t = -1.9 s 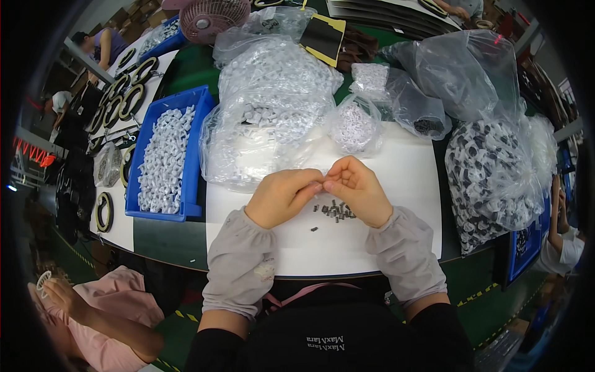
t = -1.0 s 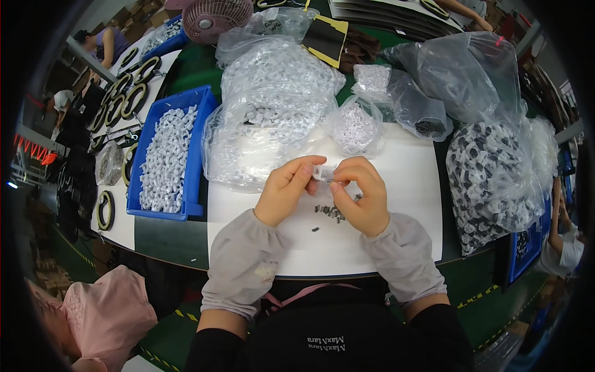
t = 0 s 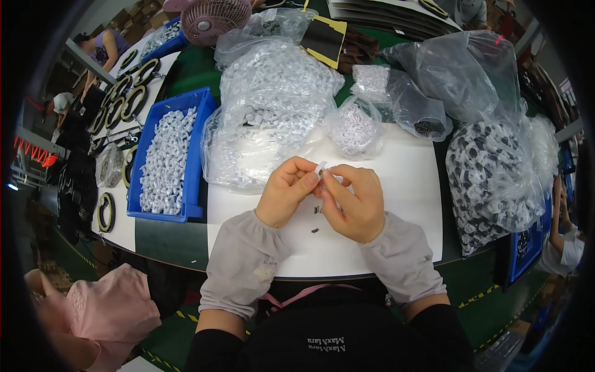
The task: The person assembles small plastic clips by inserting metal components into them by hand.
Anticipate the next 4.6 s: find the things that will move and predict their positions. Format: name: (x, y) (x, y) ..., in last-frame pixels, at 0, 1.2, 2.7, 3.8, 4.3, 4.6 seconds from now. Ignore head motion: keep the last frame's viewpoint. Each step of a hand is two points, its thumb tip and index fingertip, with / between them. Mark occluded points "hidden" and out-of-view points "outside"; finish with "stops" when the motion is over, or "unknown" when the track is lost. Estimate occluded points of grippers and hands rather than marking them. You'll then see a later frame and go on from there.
white plastic clip: (321, 169) (290, 161) (315, 177) hidden hidden hidden
left hand: (312, 175)/(316, 170) (282, 169)/(293, 162) (317, 190)/(310, 177) (259, 149)/(254, 141) (70, 279)/(60, 149) unknown
right hand: (330, 192)/(327, 176) (313, 194)/(315, 191) (335, 192)/(326, 178) (341, 168)/(338, 155) stops

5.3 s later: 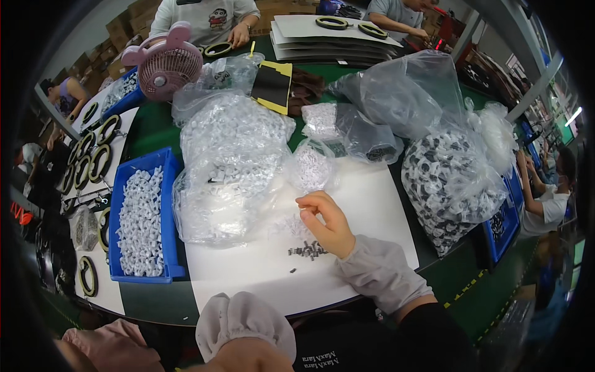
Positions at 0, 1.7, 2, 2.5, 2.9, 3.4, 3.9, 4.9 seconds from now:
right hand: (306, 215)/(300, 203) (302, 216)/(297, 202) (311, 213)/(307, 200) (308, 212)/(304, 200) (309, 209)/(306, 197) (319, 205)/(316, 196) (323, 204)/(322, 202) (313, 243)/(311, 242)

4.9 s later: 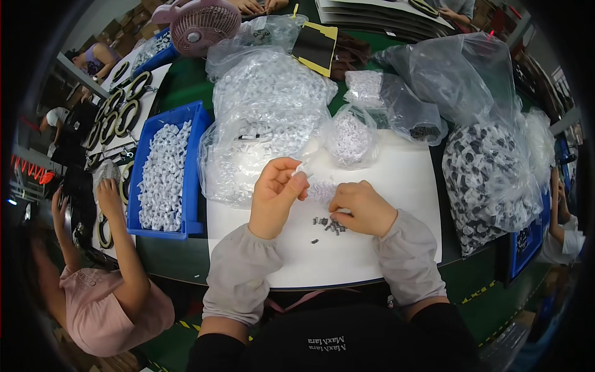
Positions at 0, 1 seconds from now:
white plastic clip: (301, 170) (331, 189)
left hand: (302, 177)/(297, 164) (327, 199)/(325, 193)
right hand: (338, 217)/(336, 215) (336, 191)/(334, 189)

